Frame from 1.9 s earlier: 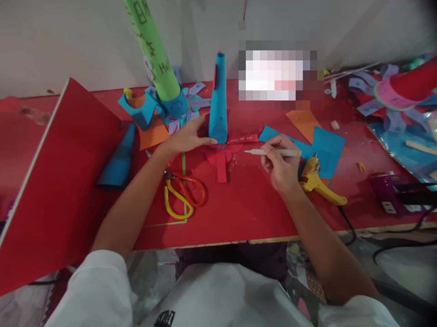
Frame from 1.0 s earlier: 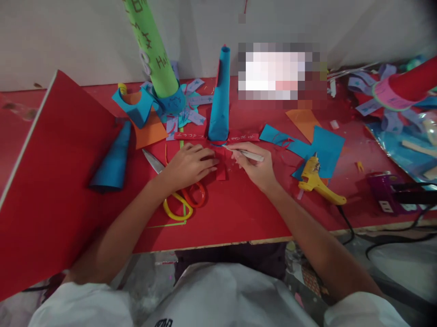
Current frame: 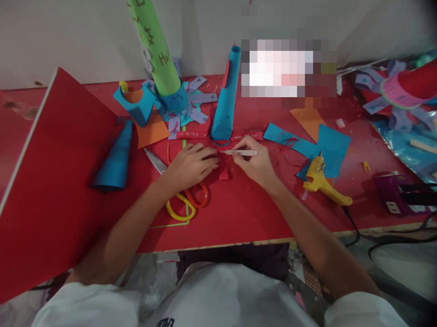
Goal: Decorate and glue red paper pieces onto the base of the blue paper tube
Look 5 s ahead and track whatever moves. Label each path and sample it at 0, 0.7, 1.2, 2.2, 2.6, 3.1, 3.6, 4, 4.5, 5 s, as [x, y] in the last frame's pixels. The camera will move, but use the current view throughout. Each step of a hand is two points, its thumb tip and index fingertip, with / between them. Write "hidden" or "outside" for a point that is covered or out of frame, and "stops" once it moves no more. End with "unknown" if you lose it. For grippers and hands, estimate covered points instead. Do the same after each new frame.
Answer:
white pen: [240, 153] [240, 154] [241, 156] [245, 159] [243, 160] [245, 159] [246, 159] [249, 161] [254, 162] [248, 166]
left hand: [215, 164]/[218, 162] [215, 165]/[218, 162] [216, 165]/[217, 163] [218, 172]/[218, 169] [218, 172]/[217, 170] [218, 172]/[217, 170] [218, 172]/[218, 171] [215, 177]/[218, 175] [216, 180]/[223, 177] [216, 180]/[222, 178]
right hand: [232, 152]/[237, 154] [231, 155]/[236, 157] [231, 158]/[236, 159] [235, 160]/[240, 162] [233, 162]/[237, 163] [237, 161]/[240, 162] [235, 161]/[240, 163] [240, 163]/[245, 165] [243, 163]/[247, 166] [237, 168]/[242, 170]

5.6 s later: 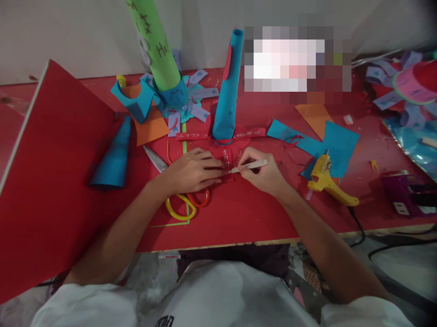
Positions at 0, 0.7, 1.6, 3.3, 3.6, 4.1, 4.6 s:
white pen: [249, 166] [260, 162] [282, 149] [295, 143] [307, 140] [262, 125] [267, 125]
blue paper tube with red decorations: [228, 98] [228, 100] [231, 101] [246, 101] [241, 99] [236, 96] [232, 94]
left hand: [217, 179]/[222, 176] [217, 178]/[223, 176] [246, 91]/[237, 79] [251, 108]/[246, 100] [249, 106]/[246, 82] unknown
right hand: [240, 169]/[244, 171] [249, 161]/[253, 166] [273, 142]/[275, 151] [290, 133]/[287, 145] [297, 127]/[284, 132] [237, 143]/[245, 139] [243, 137]/[249, 136]

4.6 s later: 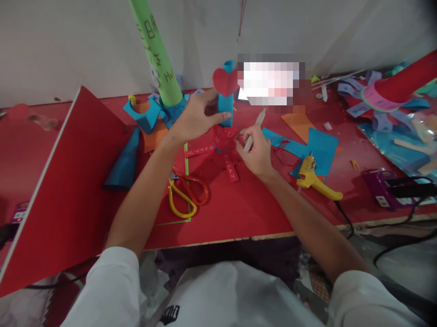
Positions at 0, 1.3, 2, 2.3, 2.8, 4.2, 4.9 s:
blue paper tube with red decorations: [225, 107] [231, 100] [231, 117] [229, 116] [230, 117] [224, 121] [223, 119]
left hand: [232, 117]/[227, 105] [240, 111]/[232, 105] [225, 128]/[232, 98] [216, 132]/[218, 102] [230, 147]/[223, 126] [216, 141]/[212, 130] [215, 143]/[210, 129]

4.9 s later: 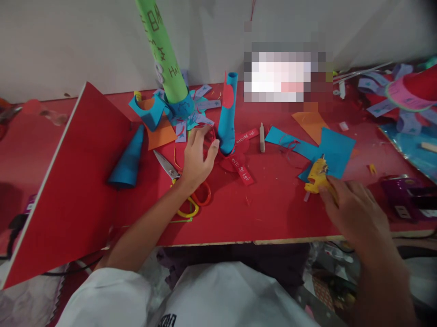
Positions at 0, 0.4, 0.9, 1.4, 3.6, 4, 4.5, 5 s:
blue paper tube with red decorations: [227, 118] [227, 117] [230, 117] [230, 118] [237, 108] [232, 118] [226, 109] [230, 117]
yellow hot glue gun: [320, 182] [318, 184] [363, 170] [318, 168] [337, 86] [325, 102] [321, 107] [300, 118]
left hand: [219, 143]/[215, 128] [232, 162]/[214, 118] [228, 156]/[217, 118] [230, 153]/[223, 126] [234, 142]/[225, 124] [233, 152]/[243, 122] [240, 138]/[229, 120] [228, 153]/[224, 132]
right hand: [323, 189]/[326, 180] [324, 196]/[323, 181] [337, 180]/[350, 181] [294, 174]/[295, 170] [315, 94]/[300, 106] [305, 109]/[288, 119] [303, 115]/[288, 124] [284, 127]/[271, 132]

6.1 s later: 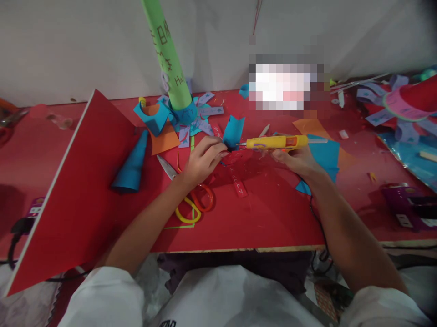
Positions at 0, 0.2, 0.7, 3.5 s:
right hand: [269, 152]/[267, 149] [263, 154]/[265, 149] [259, 154]/[261, 149] unknown

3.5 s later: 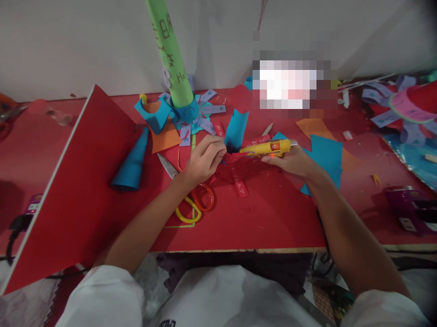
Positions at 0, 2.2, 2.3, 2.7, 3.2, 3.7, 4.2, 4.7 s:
blue paper tube with red decorations: [238, 124] [252, 130] [252, 130] [254, 129] [254, 129] [248, 130] [243, 128] [246, 125]
left hand: [222, 152]/[227, 152] [237, 163]/[243, 133] [235, 161]/[239, 136] [234, 154]/[231, 149] [239, 153]/[233, 150] [235, 150]/[230, 149] stops

